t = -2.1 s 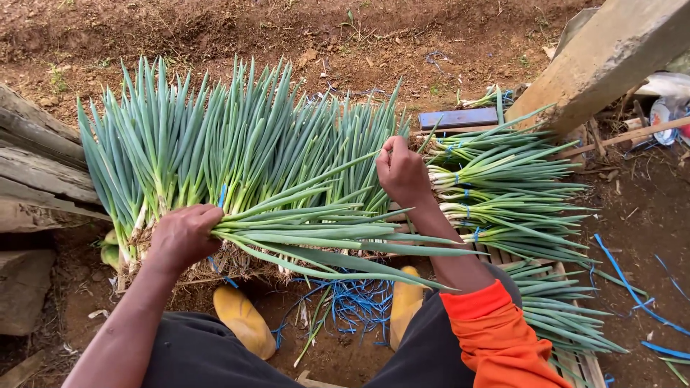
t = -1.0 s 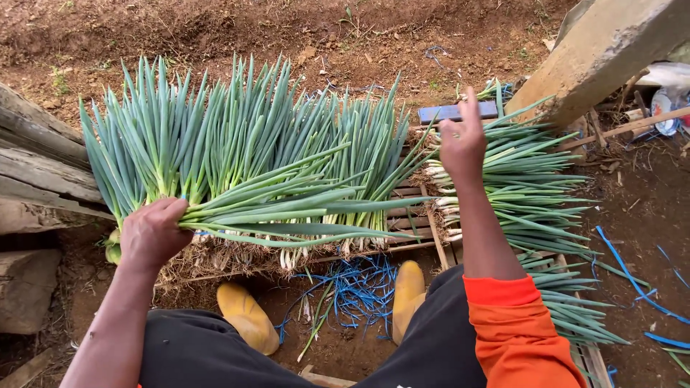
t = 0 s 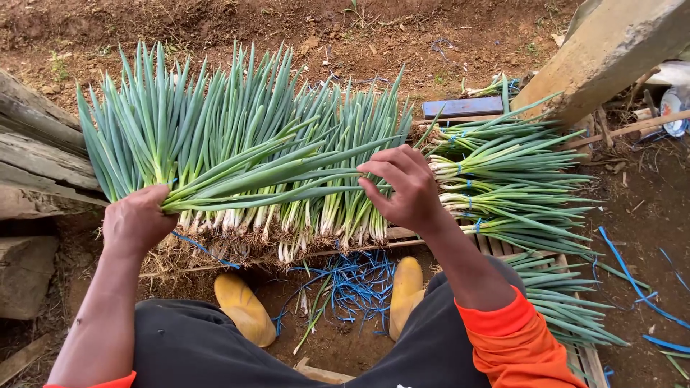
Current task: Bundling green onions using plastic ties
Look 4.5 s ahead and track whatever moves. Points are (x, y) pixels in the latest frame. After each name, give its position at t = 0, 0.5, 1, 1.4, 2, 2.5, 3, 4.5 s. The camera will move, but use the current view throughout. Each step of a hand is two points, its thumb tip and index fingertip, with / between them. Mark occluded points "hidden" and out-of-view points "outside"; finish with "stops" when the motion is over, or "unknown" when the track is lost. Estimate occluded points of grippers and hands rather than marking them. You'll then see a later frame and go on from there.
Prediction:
bunch of green onions: (239, 182) (242, 178) (232, 172) (227, 181) (228, 184) (230, 189) (242, 181) (283, 123)
blue plastic tie: (190, 241) (193, 217) (187, 219) (179, 218) (155, 172) (154, 172) (192, 216) (308, 210)
left hand: (167, 203)/(165, 211) (169, 202)/(167, 212) (154, 205)/(156, 215) (145, 196)/(152, 213) (150, 191)/(153, 211) (167, 192)/(155, 201) (172, 196)/(170, 204) (313, 184)/(314, 192)
right hand: (359, 177)/(361, 172) (369, 174)/(372, 181) (427, 129)/(432, 134) (410, 178)/(403, 182) (399, 165)/(393, 160) (407, 151)/(405, 147) (417, 139)/(412, 139) (323, 181)/(311, 177)

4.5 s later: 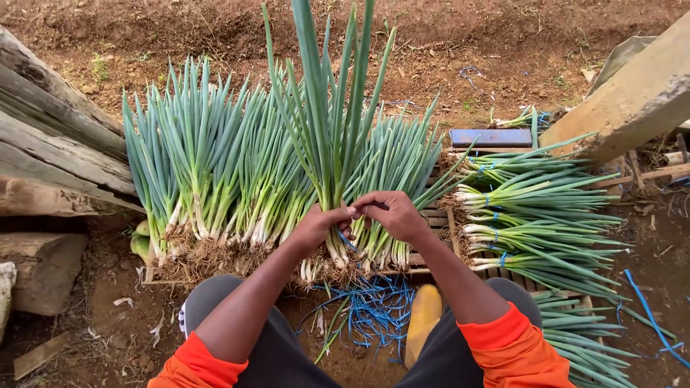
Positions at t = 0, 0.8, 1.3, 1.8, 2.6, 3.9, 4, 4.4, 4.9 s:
bunch of green onions: (329, 151) (315, 158) (284, 161) (308, 160) (353, 172) (308, 159) (299, 163) (297, 164) (282, 155)
blue plastic tie: (345, 238) (362, 223) (394, 195) (385, 201) hidden hidden hidden (394, 258) (357, 223)
left hand: (353, 213)/(352, 220) (344, 215)/(341, 224) (325, 207)/(327, 229) (334, 208)/(326, 223) (365, 231)/(352, 225) (345, 209)/(338, 219) (345, 209)/(340, 219) (350, 211)/(343, 222) (348, 195)/(341, 205)
right hand: (362, 210)/(351, 206) (349, 226)/(342, 226) (397, 212)/(389, 179) (395, 212)/(395, 224) (346, 234)/(346, 243) (338, 249)/(333, 235) (332, 254)/(329, 234) (330, 247)/(334, 239) (346, 229)/(341, 219)

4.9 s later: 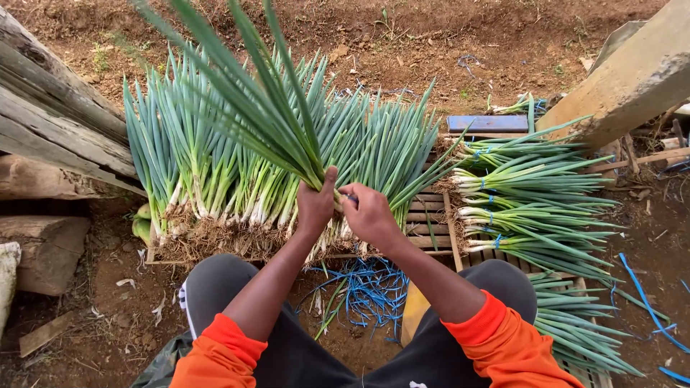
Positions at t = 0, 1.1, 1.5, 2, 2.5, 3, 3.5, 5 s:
bunch of green onions: (278, 131) (253, 156) (284, 143) (305, 141) (343, 150) (364, 160) (383, 160) (365, 161)
blue plastic tie: (351, 198) (323, 179) (324, 193) (342, 196) (354, 224) (363, 248) (357, 252) (338, 201)
left hand: (343, 171)/(336, 182) (298, 157)/(325, 171) (315, 160)/(335, 188) (352, 173)/(356, 198) (359, 187)/(335, 206) (360, 200)/(336, 206) (348, 203)/(342, 196) (344, 206)/(337, 203)
right hand: (340, 204)/(336, 195) (329, 217)/(319, 204) (346, 203)/(339, 195) (345, 191)/(347, 192) (348, 210)/(348, 214) (351, 208)/(355, 217) (347, 194)/(354, 220) (353, 201)/(355, 217)

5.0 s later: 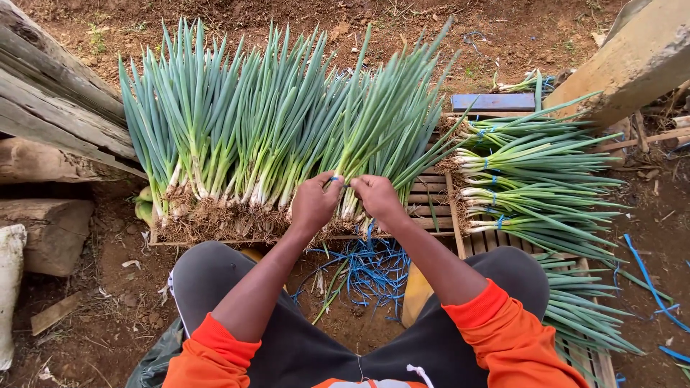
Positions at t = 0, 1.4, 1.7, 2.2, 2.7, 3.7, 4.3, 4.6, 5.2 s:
bunch of green onions: (364, 138) (348, 162) stops
blue plastic tie: (337, 179) (347, 192) (351, 193) (348, 200) stops
left hand: (343, 184)/(337, 182) (342, 204)/(343, 198) (346, 202)/(344, 199) (349, 198)/(348, 202) (344, 195)/(342, 197) (343, 194)/(339, 194) (344, 192)/(339, 193) (346, 195)/(344, 195) (340, 191)/(343, 195)
right hand: (353, 179)/(354, 195) (349, 193)/(351, 183) (351, 192)/(355, 185) (350, 190)/(351, 192) (348, 193)/(345, 193) (353, 195)/(345, 192) (354, 193)/(347, 194) (356, 191)/(350, 192) (349, 200)/(344, 197)

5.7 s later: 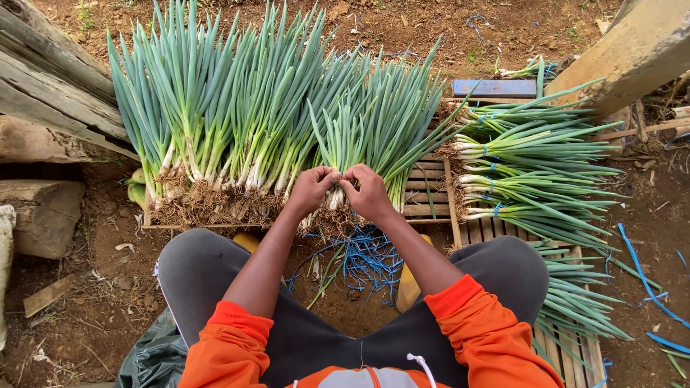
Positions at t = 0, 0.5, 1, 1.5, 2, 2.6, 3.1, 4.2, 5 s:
blue plastic tie: (340, 181) (339, 181) (335, 177) (336, 181) (338, 182) (343, 180) (346, 186) (350, 178) (354, 178)
left hand: (340, 173)/(341, 179) (334, 173)/(331, 171) (313, 172)/(320, 167) (321, 172)/(326, 168) (330, 182)/(327, 183) (336, 183)/(332, 190) (333, 184)/(337, 192) (344, 180)/(346, 185) (348, 182)/(347, 177)
right hand: (340, 182)/(344, 183) (347, 177)/(346, 181) (353, 174)/(352, 178) (350, 177)/(352, 179) (353, 177)/(354, 178) (360, 171)/(360, 173) (353, 171)/(354, 168) (352, 177)/(353, 181) (352, 177)/(353, 177)

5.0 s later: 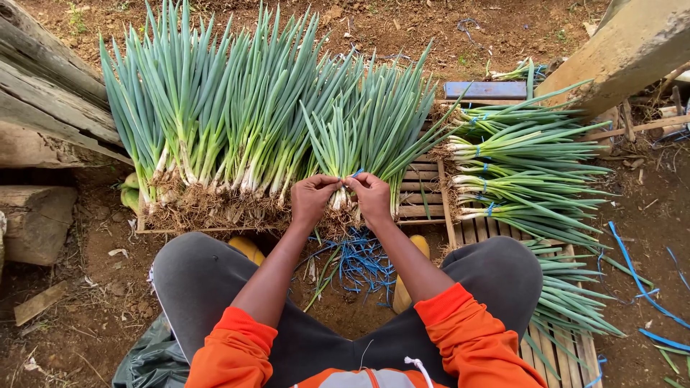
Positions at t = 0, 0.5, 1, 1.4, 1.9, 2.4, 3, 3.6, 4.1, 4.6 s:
blue plastic tie: (348, 180) (344, 186) hidden hidden hidden (339, 189) (337, 189) (335, 183) (333, 181) (330, 193)
left hand: (343, 184)/(342, 179) (342, 188)/(341, 182) (343, 188)/(341, 188) (339, 190)/(340, 188) (339, 189)/(339, 187) (338, 192)/(337, 195) (338, 186)/(337, 189) (321, 179)/(321, 170) (317, 173)/(312, 170) (344, 204)/(343, 199)

